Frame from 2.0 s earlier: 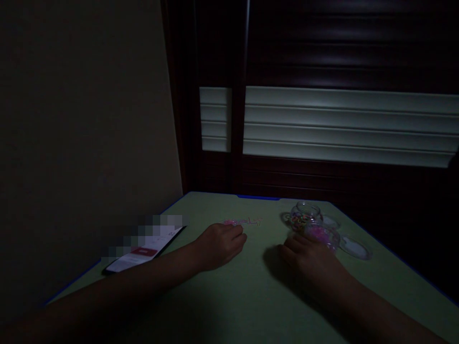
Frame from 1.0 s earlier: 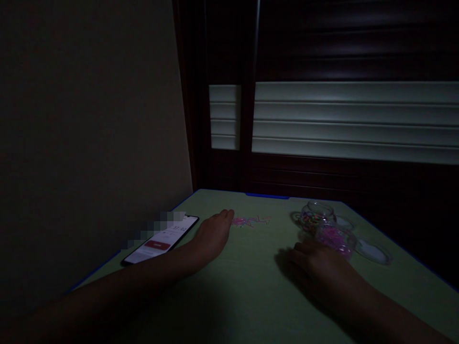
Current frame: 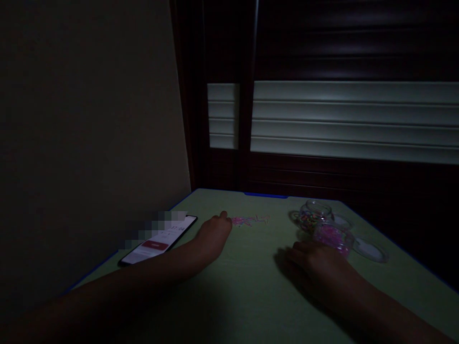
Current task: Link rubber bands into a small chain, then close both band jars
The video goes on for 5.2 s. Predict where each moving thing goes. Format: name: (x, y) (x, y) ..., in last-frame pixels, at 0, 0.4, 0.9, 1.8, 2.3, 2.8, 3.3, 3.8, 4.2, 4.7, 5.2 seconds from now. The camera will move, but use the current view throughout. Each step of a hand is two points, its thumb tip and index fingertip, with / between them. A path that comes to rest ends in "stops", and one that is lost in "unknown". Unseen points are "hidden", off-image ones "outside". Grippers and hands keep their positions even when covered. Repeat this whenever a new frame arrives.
pink rubber band: hidden hidden hidden (267, 252) (273, 255) (271, 256) (271, 274) stops
pink rubber band: hidden hidden hidden (270, 250) (276, 253) (277, 250) (284, 245) (335, 217) (346, 231) (345, 233) hidden
left hand: (220, 227)/(226, 227) (222, 227)/(229, 226) (233, 230)/(240, 229) (260, 255)/(259, 256) (263, 262)/(263, 260) (261, 259)/(262, 258) (261, 261)/(259, 262) stops
right hand: (288, 261)/(290, 270) (288, 260)/(290, 269) (289, 259)/(293, 270) (290, 259)/(283, 257) (290, 261)/(282, 264) (296, 258)/(286, 258) (302, 251)/(293, 252) (351, 226)/(339, 224) (364, 236)/(352, 237) (369, 239)/(350, 238) (353, 234)/(340, 233)

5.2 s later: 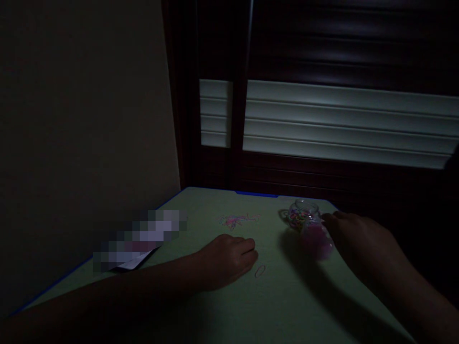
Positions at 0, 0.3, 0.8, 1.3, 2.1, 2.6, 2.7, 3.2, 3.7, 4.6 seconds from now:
pink rubber band: (260, 271) (260, 271) (260, 271) (260, 271) (261, 264) (262, 253) (263, 253) (264, 257) (266, 258) (279, 248)
left hand: (252, 259)/(247, 262) (251, 261)/(248, 263) (252, 262)/(250, 265) (257, 280)/(254, 273) (254, 266)/(254, 267) (255, 256)/(254, 257) (255, 256)/(255, 257) (258, 263)/(257, 261) (256, 264)/(257, 265) (254, 264)/(254, 265)
right hand: (337, 231)/(326, 230) (300, 239)/(292, 237) (292, 243)/(291, 251) (291, 244)/(287, 248) (290, 247)/(285, 253) (284, 254)/(284, 261) (281, 258)/(279, 260) (275, 270)/(271, 265) (277, 267)/(276, 270) (292, 254)/(287, 257)

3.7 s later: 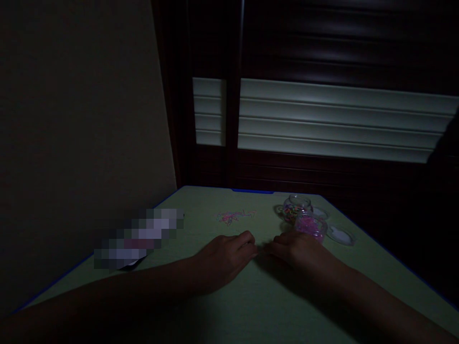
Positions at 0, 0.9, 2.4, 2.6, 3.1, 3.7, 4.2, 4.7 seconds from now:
pink rubber band: (260, 250) (273, 240) hidden hidden hidden hidden hidden hidden
left hand: (251, 256)/(253, 257) (250, 256)/(250, 257) (248, 258)/(249, 260) (249, 259)/(249, 260) (249, 258)/(250, 260) (248, 258)/(248, 259) (245, 251)/(245, 254) (219, 219)/(219, 223)
right hand: (271, 257)/(270, 260) (285, 245)/(280, 249) (335, 224)/(325, 225) (335, 223)/(323, 222) (332, 228)/(324, 231) (286, 247)/(285, 255) (283, 250)/(281, 258) (282, 250)/(280, 258)

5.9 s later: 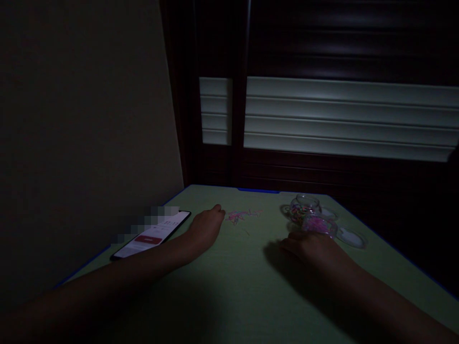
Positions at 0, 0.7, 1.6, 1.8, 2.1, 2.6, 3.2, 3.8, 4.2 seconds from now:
pale rubber band: hidden hidden hidden (262, 242) (266, 243) (267, 245) (271, 248) hidden hidden
left hand: (218, 218)/(220, 221) (218, 217)/(222, 217) (250, 240)/(252, 241) (252, 247)/(255, 248) (254, 253)/(257, 253) stops
right hand: (289, 251)/(288, 258) (290, 250)/(287, 257) (291, 250)/(289, 257) (288, 246)/(286, 253) (285, 247)/(283, 254) (284, 254)/(281, 258) (283, 254)/(281, 259) (295, 239)/(292, 244) (334, 224)/(324, 222)

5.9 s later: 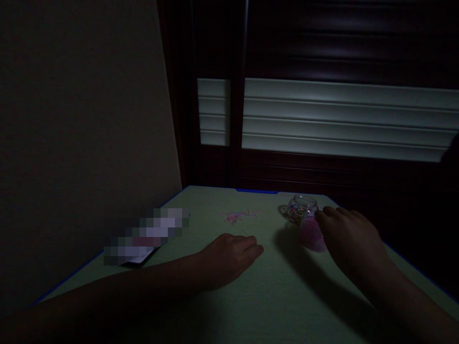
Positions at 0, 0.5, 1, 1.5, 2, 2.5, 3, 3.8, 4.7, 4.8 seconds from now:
yellow rubber band: (245, 233) (245, 233) (245, 233) (245, 233) (245, 233) hidden hidden (263, 241) (266, 241) (267, 242)
left hand: (252, 257)/(255, 257) (243, 245)/(245, 246) (233, 227)/(235, 230) (240, 228)/(242, 230) (237, 231)/(239, 232) (236, 230)/(238, 232) (239, 229)/(240, 229) (252, 244)/(253, 243) (253, 250)/(256, 247) (253, 250)/(256, 248)
right hand: (329, 225)/(319, 225) (290, 251)/(288, 259) (292, 250)/(289, 259) (292, 252)/(289, 259) (291, 252)/(289, 261) (287, 251)/(287, 262) (288, 251)/(288, 261) (279, 246)/(274, 250) (283, 248)/(277, 254) (283, 249)/(278, 254)

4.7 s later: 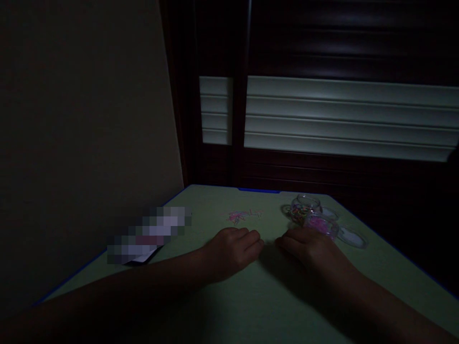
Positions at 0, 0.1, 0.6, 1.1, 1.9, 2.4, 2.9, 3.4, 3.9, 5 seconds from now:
yellow rubber band: (269, 242) (270, 242) (283, 231) (325, 218) hidden hidden hidden hidden hidden hidden
left hand: (256, 250)/(259, 248) (256, 250)/(259, 248) (254, 248)/(255, 247) (254, 244)/(252, 246) (254, 245)/(253, 246) (252, 245)/(251, 246) (244, 235)/(243, 238) (231, 221)/(231, 222) (235, 224)/(233, 228) (234, 223)/(234, 224)
right hand: (286, 249)/(280, 255) (287, 249)/(281, 255) (302, 236)/(295, 240) (341, 223)/(333, 226) (347, 227)/(337, 231) (302, 234)/(298, 243) (290, 242)/(288, 251) (292, 242)/(286, 247) stops

